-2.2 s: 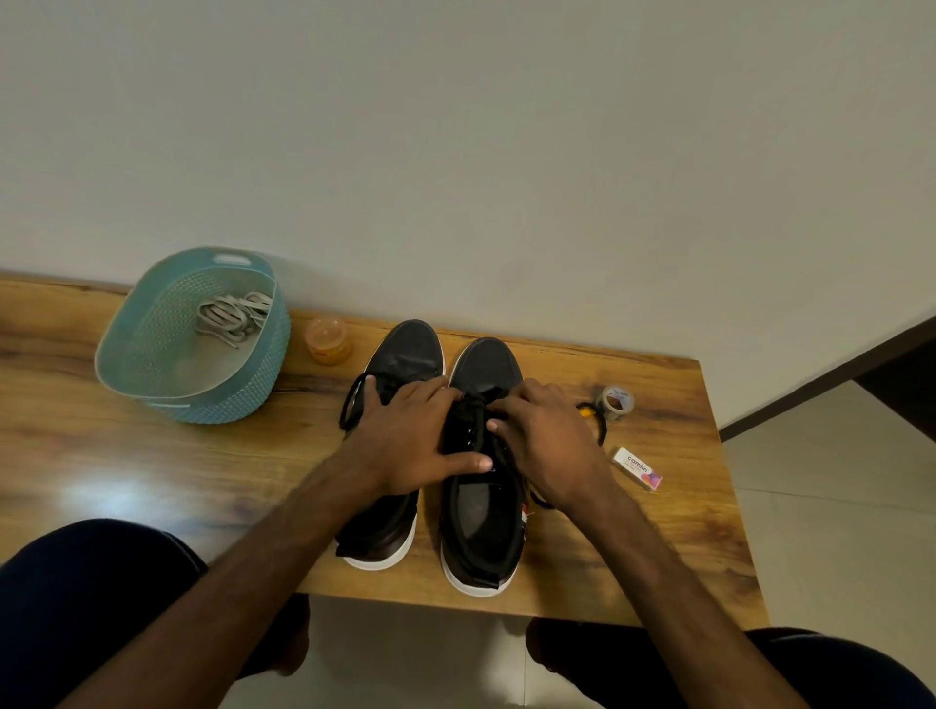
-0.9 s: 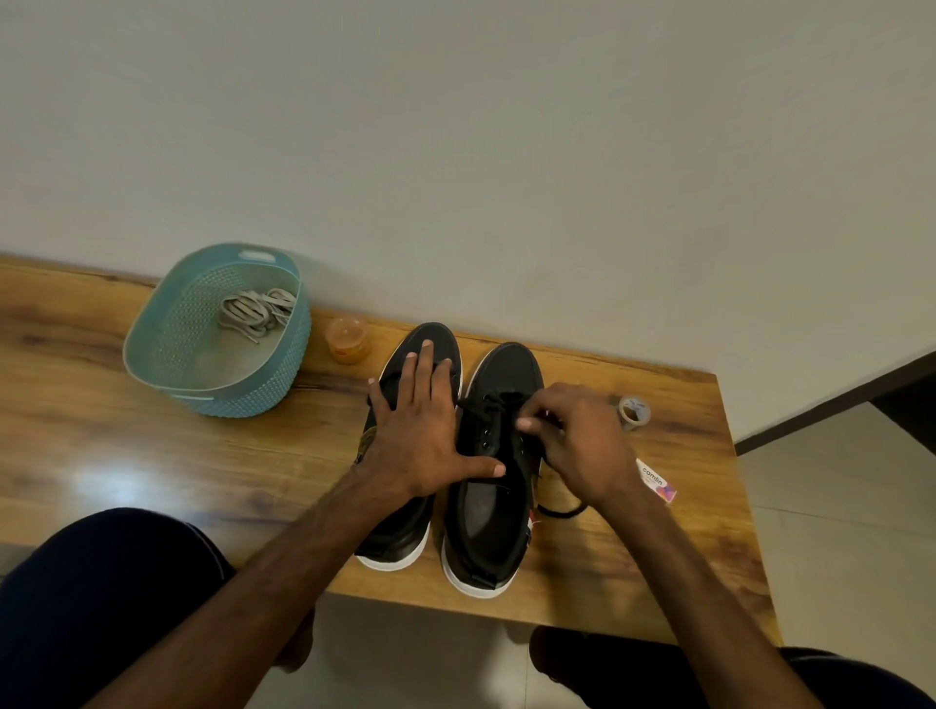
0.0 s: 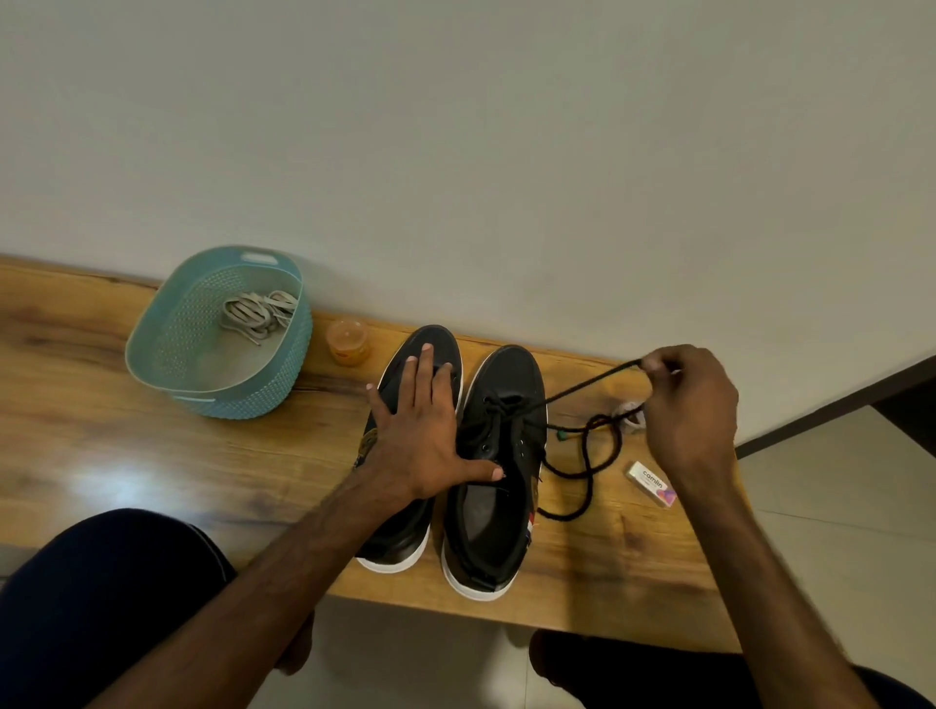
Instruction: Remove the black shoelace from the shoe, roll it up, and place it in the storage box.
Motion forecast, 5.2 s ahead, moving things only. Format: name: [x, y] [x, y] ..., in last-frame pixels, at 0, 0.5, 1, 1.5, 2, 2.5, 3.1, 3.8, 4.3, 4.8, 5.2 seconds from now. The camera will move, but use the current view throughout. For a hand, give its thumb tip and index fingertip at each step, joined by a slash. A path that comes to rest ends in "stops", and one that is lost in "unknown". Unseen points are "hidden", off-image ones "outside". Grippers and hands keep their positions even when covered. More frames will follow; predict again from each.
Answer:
black shoelace: [591, 424] [573, 446] [576, 458] [514, 417] [517, 415] [494, 409] [507, 414] [511, 415] [504, 409] [446, 410] [511, 405]
left hand: [504, 470]/[445, 356] [503, 469]/[444, 358] [515, 441]/[503, 387] [493, 426]/[501, 407] [506, 395]/[483, 424] [464, 363]/[457, 390] [488, 410]/[479, 398] [482, 421]/[483, 394] [483, 417]/[488, 395] [340, 328]/[333, 332] [493, 404]/[502, 381]
right hand: [641, 368]/[637, 360] [605, 412]/[594, 391] [587, 377]/[587, 371] [489, 468]/[526, 466] [510, 473]/[517, 462] [516, 469]/[521, 457] [515, 470]/[521, 456] [518, 473]/[532, 465] [490, 477]/[506, 430] [519, 494]/[520, 439] [535, 412]/[536, 410]

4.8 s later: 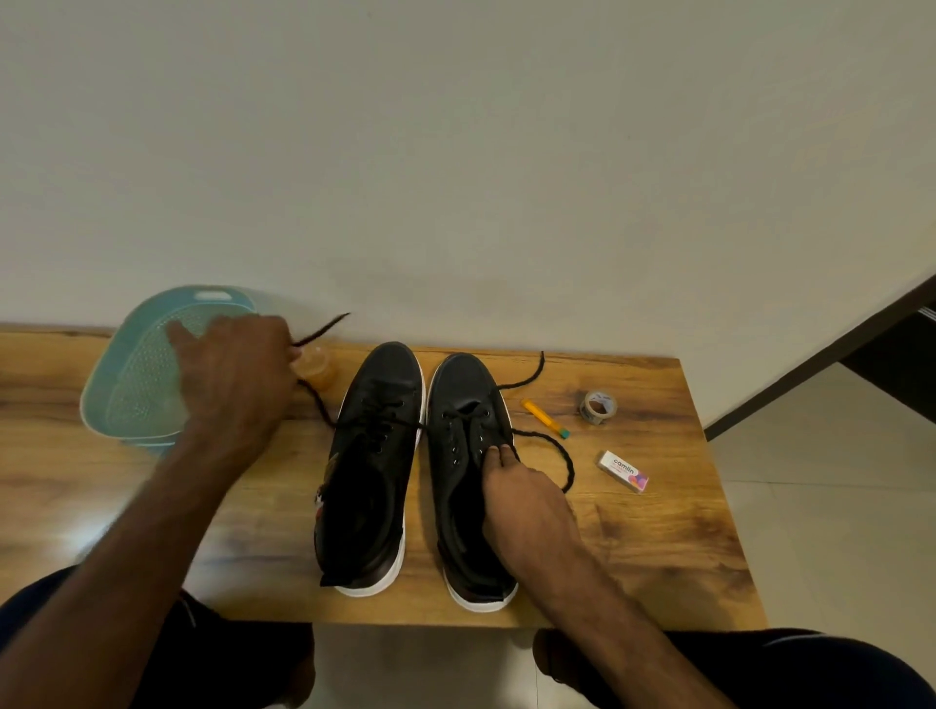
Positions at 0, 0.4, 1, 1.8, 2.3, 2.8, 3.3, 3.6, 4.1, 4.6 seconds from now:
black shoelace: [409, 424] [473, 411] [456, 412] [467, 412] [432, 394] [465, 414] [459, 413] [456, 415] [318, 410] [310, 409]
left hand: [292, 357]/[287, 361] [454, 413]/[462, 388] [439, 396]/[447, 403] [454, 395]/[459, 376] [374, 333]/[373, 331] [438, 393]/[441, 392] [440, 400]/[451, 360] [445, 406]/[439, 392] [237, 327]/[226, 332] [453, 448]/[449, 393]
right hand: [488, 498]/[486, 443] [495, 416]/[498, 414] [459, 466]/[489, 453] [469, 460]/[488, 450] [472, 457]/[494, 458] [468, 458]/[492, 457] [468, 460]/[490, 457] [468, 459]/[490, 454] [470, 460]/[493, 458] [463, 416]/[461, 403]

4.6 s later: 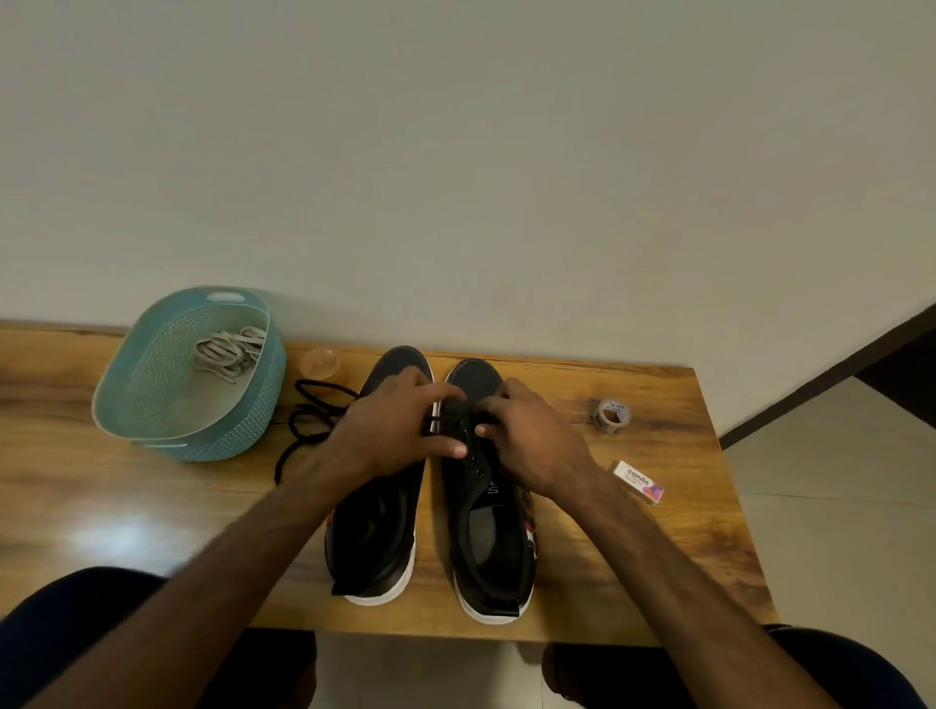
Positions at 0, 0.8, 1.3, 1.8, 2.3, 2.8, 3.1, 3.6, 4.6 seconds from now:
black shoelace: [322, 412] [327, 425] [327, 421] [487, 428] [506, 422] [481, 426] [563, 400] [511, 420] [444, 418]
black sneaker with white sole: [487, 491] [494, 506] stops
left hand: [466, 455]/[461, 398] [506, 497]/[477, 425] [507, 500]/[481, 427] [498, 476]/[479, 421] [502, 487]/[490, 407] [502, 488]/[488, 404] [502, 487]/[487, 419] [500, 486]/[486, 415] [421, 372]/[420, 378]
right hand: [476, 421]/[474, 409] [504, 403]/[501, 420] [489, 428]/[490, 432] [529, 400]/[521, 393] [528, 397]/[529, 398] [495, 426]/[491, 413] [609, 381]/[613, 377] [544, 395]/[541, 392] [509, 438]/[496, 414]

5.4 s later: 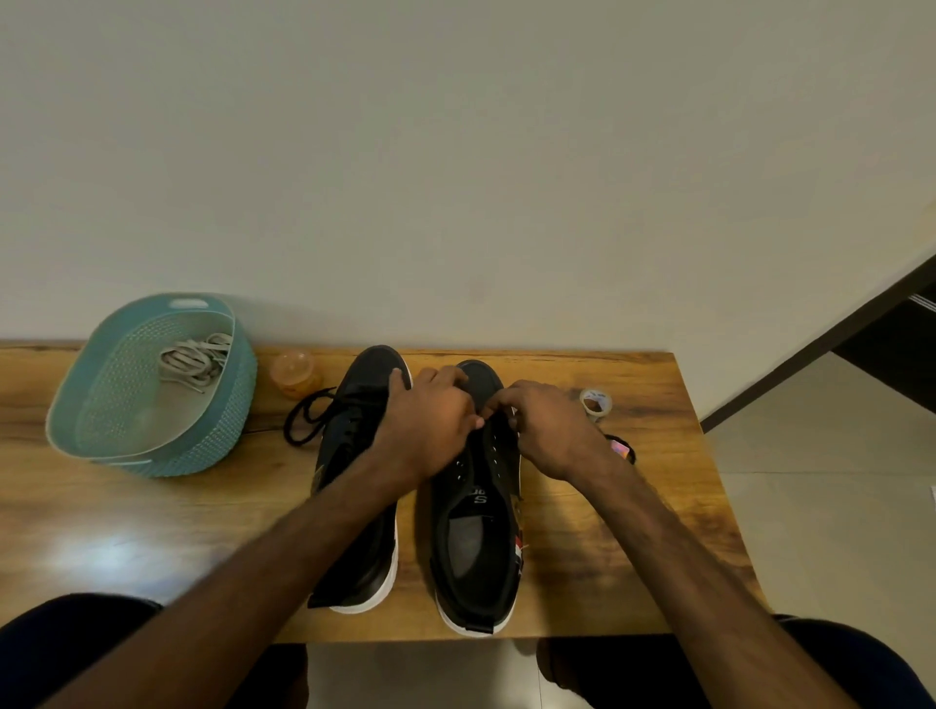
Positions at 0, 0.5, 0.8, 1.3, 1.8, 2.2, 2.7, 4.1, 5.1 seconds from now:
black shoelace: [319, 409] [452, 389] [430, 382] [326, 407] [377, 366] [328, 401] [325, 400] [389, 398] [423, 388]
left hand: [478, 419]/[472, 418] [427, 365]/[433, 370] [426, 370]/[428, 347] [480, 416]/[472, 409] [297, 320]/[270, 312] [480, 414]/[476, 392] [489, 411]/[490, 397] [460, 441]/[450, 465] [484, 448]/[447, 443]
right hand: [516, 428]/[481, 415] [531, 426]/[487, 404] [528, 425]/[488, 406] [516, 430]/[482, 411] [521, 424]/[486, 407] [529, 427]/[488, 406] [526, 424]/[491, 408] [448, 429]/[463, 414] [495, 391]/[498, 362]

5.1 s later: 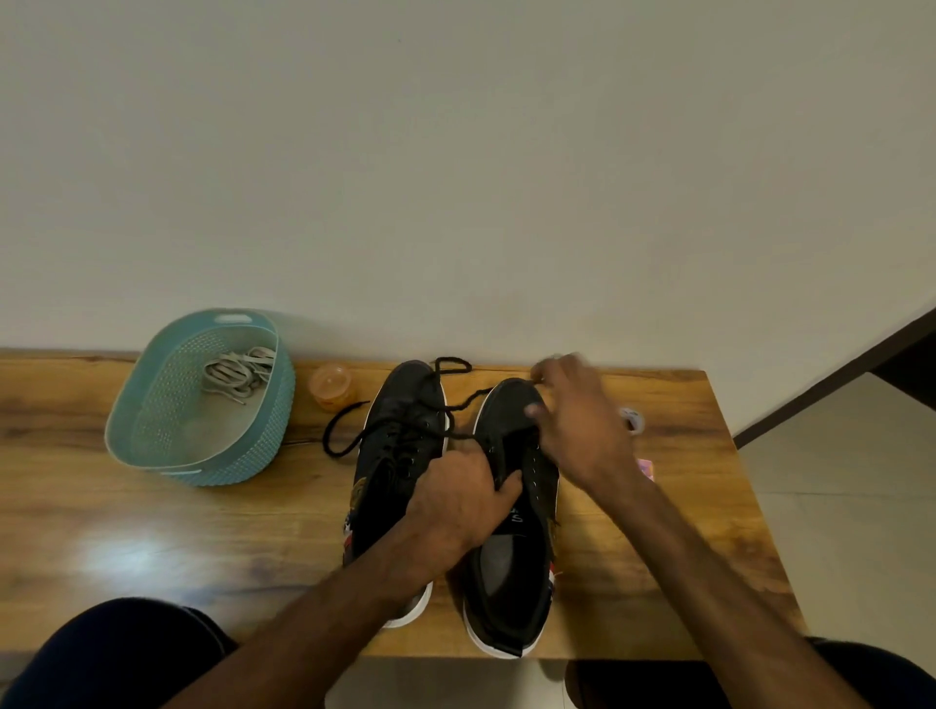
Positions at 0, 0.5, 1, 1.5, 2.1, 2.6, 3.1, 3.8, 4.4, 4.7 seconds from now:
black shoelace: [461, 405] [480, 397] [495, 395] [517, 388] [544, 354] [568, 384] [552, 371] [581, 446] [583, 487] [544, 534]
black sneaker with white sole: [512, 517] [513, 519] [513, 520] [514, 520] [515, 522] [515, 522] [516, 520] [502, 606] stops
left hand: [521, 465]/[483, 459] [495, 455]/[479, 462] [509, 466]/[479, 448] [498, 461]/[475, 437] [510, 478]/[479, 448] [514, 487]/[473, 423] [496, 469]/[459, 459] [481, 482]/[536, 560] [611, 362]/[654, 404] [515, 253]/[511, 386]
right hand: [531, 409]/[534, 380] [571, 362]/[577, 368] [510, 436]/[498, 420] [525, 411]/[526, 380] [551, 397]/[548, 389] [516, 441]/[500, 409] [543, 388]/[550, 389] [576, 480]/[528, 484] [572, 528]/[485, 542] unknown

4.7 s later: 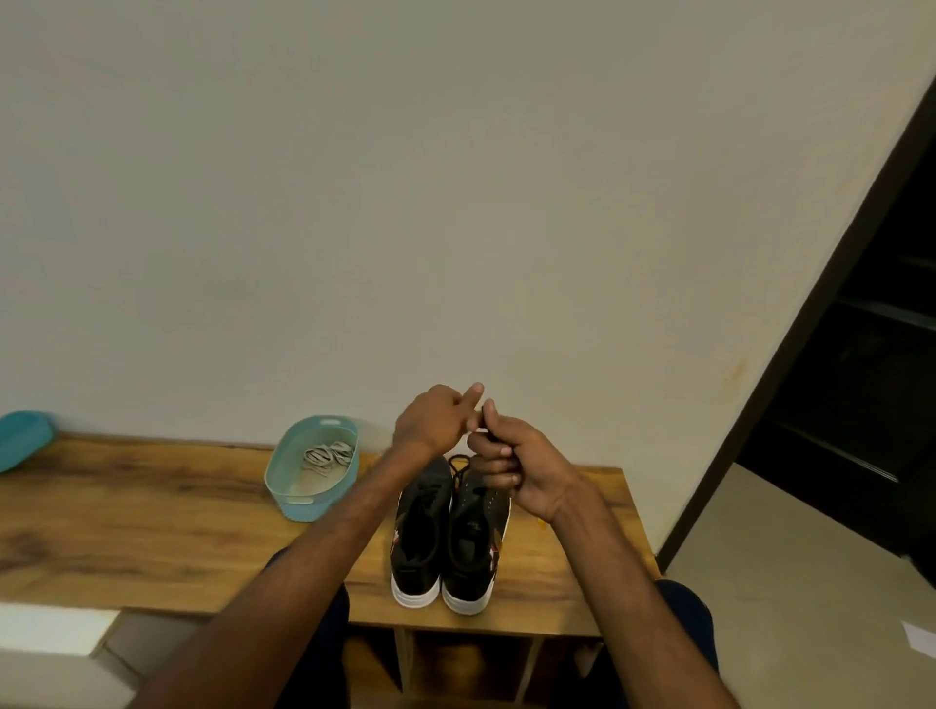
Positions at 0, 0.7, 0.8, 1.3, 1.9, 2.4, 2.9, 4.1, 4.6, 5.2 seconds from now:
black shoelace: [480, 431] [496, 258] [496, 251] [477, 272] [482, 289] [492, 252] [507, 231] [488, 331] [519, 295] [492, 347]
left hand: [476, 378]/[477, 412] [491, 266]/[503, 291] [483, 250]/[489, 277] [480, 217]/[480, 248] [461, 233]/[451, 263] [475, 284]/[462, 319] [476, 253]/[475, 288] [484, 279]/[466, 309] [501, 340]/[486, 375] [485, 300]/[477, 335]
right hand: [485, 393]/[464, 416] [497, 221]/[477, 245] [498, 239]/[493, 266] [472, 240]/[458, 288] [482, 248]/[446, 311] [515, 201]/[441, 241] [584, 144]/[441, 200] [517, 258]/[441, 346] [584, 246]/[472, 263] [552, 262]/[439, 342]

